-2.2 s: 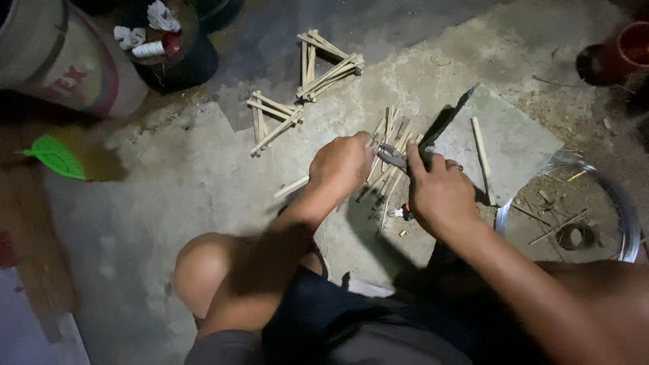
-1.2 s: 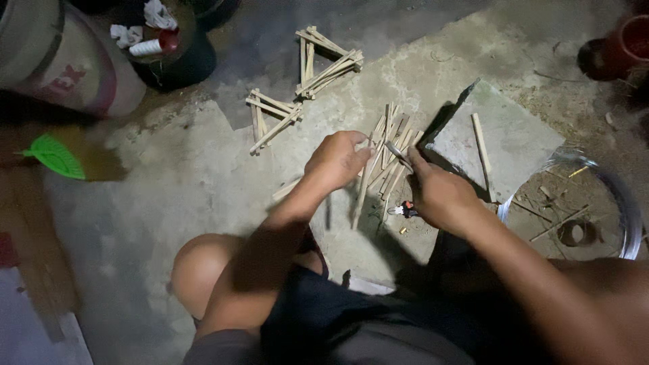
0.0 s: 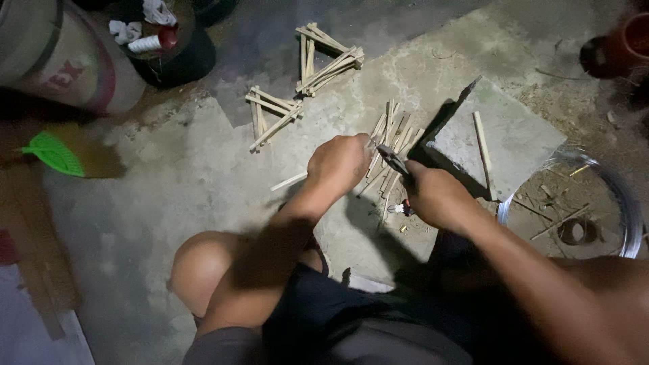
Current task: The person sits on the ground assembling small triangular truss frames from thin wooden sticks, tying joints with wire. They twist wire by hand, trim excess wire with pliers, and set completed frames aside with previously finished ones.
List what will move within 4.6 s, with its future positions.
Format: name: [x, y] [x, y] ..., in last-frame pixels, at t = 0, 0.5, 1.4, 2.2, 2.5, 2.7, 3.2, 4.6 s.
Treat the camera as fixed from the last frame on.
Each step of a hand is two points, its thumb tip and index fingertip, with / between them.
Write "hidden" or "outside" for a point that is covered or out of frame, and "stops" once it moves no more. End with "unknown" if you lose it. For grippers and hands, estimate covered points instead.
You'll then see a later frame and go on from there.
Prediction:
gray metal pliers: [399, 165] [404, 181] [483, 143] [488, 161] stops
orange and black wire cutters: [402, 208] [402, 208] [402, 208] [403, 197] [403, 137] [419, 143] [389, 183] [403, 173]
wired-together pair of wooden sticks: [298, 178] [362, 176] [378, 174] [379, 168] [369, 159] [353, 132] [362, 150] [356, 150]
left hand: [369, 152]/[365, 146] [369, 149]/[370, 134] [372, 144]/[371, 134] [368, 140]/[371, 136] [361, 131]/[358, 131] [357, 141]/[350, 130] [368, 150]/[371, 132] [359, 147]/[359, 126]
right hand: [405, 187]/[404, 167] [403, 181]/[394, 183] [472, 149]/[479, 135] [388, 206]/[409, 190] [397, 163]/[397, 160] [419, 170]/[411, 165] [385, 214]/[378, 194] [387, 192]/[386, 172]

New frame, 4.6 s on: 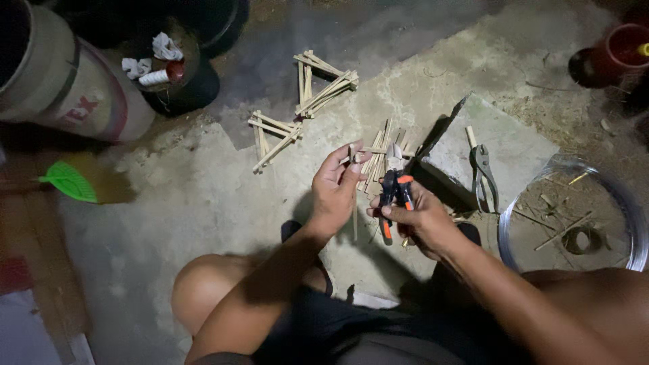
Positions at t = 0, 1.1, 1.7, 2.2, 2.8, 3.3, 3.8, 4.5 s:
orange and black wire cutters: [394, 190] [388, 182] [390, 186] [392, 186] [400, 152] [381, 167] stops
wired-together pair of wooden sticks: [354, 167] [370, 166] [370, 168] [373, 158] [357, 122] [356, 162] stops
left hand: [356, 165]/[356, 144] [374, 160]/[376, 142] [375, 158]/[375, 141] [382, 159]/[384, 147] [353, 123]/[361, 106] [335, 135]/[361, 124] [340, 135]/[362, 120] [340, 133]/[363, 129]
right hand: [385, 208]/[384, 188] [387, 206]/[380, 188] [386, 206]/[381, 197] [387, 202]/[386, 199] [394, 177]/[402, 146] [378, 187]/[401, 139] [386, 193]/[395, 154] [377, 187]/[395, 144]

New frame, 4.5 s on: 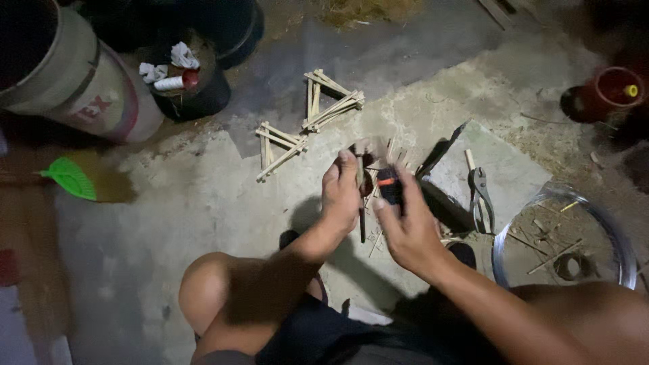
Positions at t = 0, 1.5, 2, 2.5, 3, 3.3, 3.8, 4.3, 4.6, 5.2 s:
orange and black wire cutters: [386, 180] [400, 187] [416, 171] [424, 173] [388, 191] [389, 184] [402, 173] [388, 180] [390, 184] [480, 153]
wired-together pair of wooden sticks: [361, 177] [354, 171] [341, 161] [346, 163] [344, 164] [344, 165] [343, 163] [342, 166] [339, 166] [337, 181]
left hand: [345, 148]/[367, 146] [384, 169]/[394, 163] [361, 164]/[371, 186] [368, 171]/[378, 197] [367, 172]/[373, 192] [367, 175]/[376, 187] [368, 175]/[373, 201] [368, 180]/[375, 204] [364, 179]/[370, 203] [362, 205]/[367, 218]
right hand: [378, 201]/[397, 161] [388, 203]/[387, 189] [407, 192]/[427, 154] [407, 196]/[423, 153] [392, 209]/[396, 168] [397, 209]/[398, 170] [404, 196]/[414, 154] [397, 209]/[398, 169] [397, 213]/[392, 172] [463, 159]/[482, 154]

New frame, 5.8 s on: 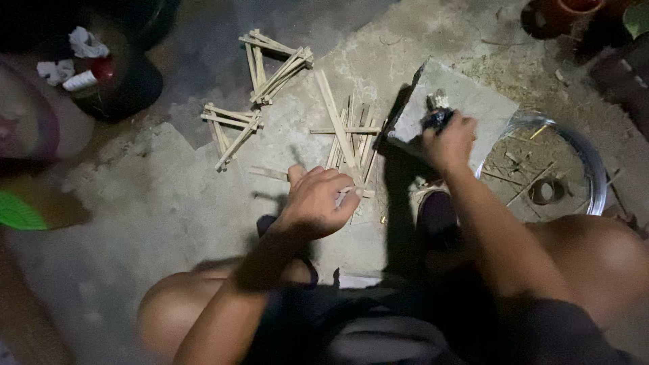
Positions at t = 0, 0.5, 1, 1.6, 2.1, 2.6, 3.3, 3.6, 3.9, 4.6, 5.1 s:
orange and black wire cutters: [438, 118] [471, 132] stops
wired-together pair of wooden sticks: [347, 152] [368, 169] [352, 162] [333, 176] [324, 175] [330, 201] [297, 201] stops
single flat wooden stick: [431, 114] [431, 114] [431, 114] [434, 105] [410, 89] [337, 118] [307, 144] [301, 150] [299, 144] [304, 140] [303, 141]
left hand: [356, 197]/[350, 194] [355, 211]/[347, 207] [329, 152]/[311, 121] [310, 112]/[323, 107] [323, 111]/[332, 99] [326, 115]/[334, 105] [265, 97]/[280, 101] [252, 100]/[254, 89] [247, 95]/[253, 86] [274, 104]/[278, 102] [279, 107]/[286, 101]
right hand: [424, 124]/[454, 102] [393, 98]/[379, 121] [374, 127]/[360, 128] [432, 97]/[441, 89] [403, 82]/[413, 77] [352, 130]/[351, 126] [376, 171]/[363, 164] [375, 189]/[360, 163] [371, 180]/[358, 163] [382, 177]/[369, 165] [380, 179]/[370, 170]

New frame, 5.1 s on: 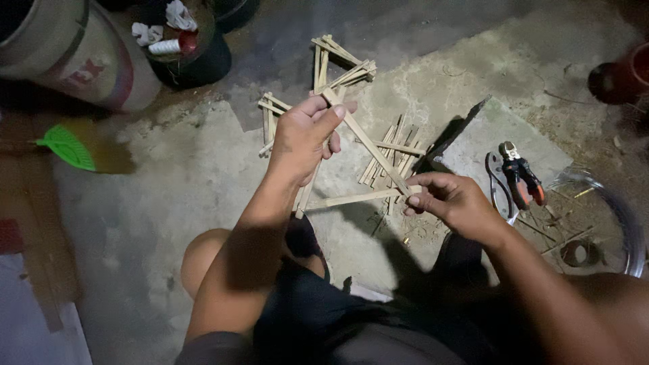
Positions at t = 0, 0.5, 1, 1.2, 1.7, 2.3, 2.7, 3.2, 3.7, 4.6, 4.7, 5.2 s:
wired-together pair of wooden sticks: [330, 202] [330, 200] [330, 201] [327, 201] [332, 204] [333, 205] [332, 217] [335, 224] [337, 216] [338, 214] [338, 214] [333, 213]
single flat wooden stick: [368, 144] [369, 146] [370, 143] [367, 141] [364, 144] [368, 147] [367, 155] [373, 168] [376, 158] [375, 159] [376, 159] [370, 159]
left hand: [340, 109]/[347, 106] [339, 103]/[345, 97] [345, 107]/[358, 114] [339, 106]/[345, 123] [340, 110]/[343, 125] [346, 109]/[347, 127] [349, 120]/[349, 136] [357, 132]/[360, 144] [350, 128]/[363, 121] [357, 123]/[361, 131] [358, 124]/[362, 130] [354, 129]/[354, 144]
right hand: [414, 199]/[406, 189] [416, 196]/[408, 187] [415, 194]/[407, 186] [419, 178]/[417, 163] [480, 294]/[416, 292] [447, 305]/[413, 295] [415, 164]/[419, 144] [400, 220]/[390, 203] [402, 215]/[393, 187] [402, 215]/[395, 186] [402, 214]/[394, 185] [400, 209]/[395, 176]

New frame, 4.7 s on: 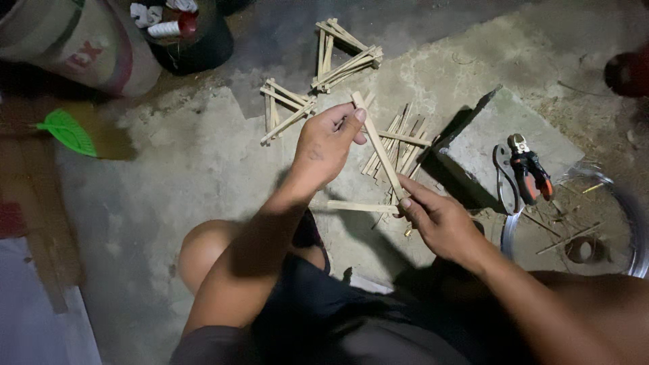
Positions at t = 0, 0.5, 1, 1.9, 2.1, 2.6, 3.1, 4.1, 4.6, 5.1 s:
wired-together pair of wooden sticks: [340, 205] [334, 204] [331, 197] [328, 212] [328, 211] [329, 209] [340, 220] [348, 226] [344, 235] [344, 236]
single flat wooden stick: [379, 149] [373, 149] [367, 155] [377, 178] [381, 179] [383, 187] [391, 211] [397, 223] [391, 241] [391, 246]
left hand: [362, 113]/[366, 119] [358, 118]/[357, 133] [364, 122]/[351, 133] [375, 139]/[367, 155] [379, 139]/[369, 153] [386, 151]/[377, 162] [400, 171]/[386, 179] [404, 182]/[403, 183] [409, 206]/[403, 213] [410, 212]/[408, 211]
right hand: [404, 206]/[397, 176] [402, 201]/[398, 167] [463, 298]/[490, 299] [486, 286]/[476, 285] [492, 280]/[487, 281] [490, 210]/[485, 204] [417, 247]/[401, 231] [400, 244]/[387, 231] [453, 186]/[434, 176] [470, 184]/[462, 185]

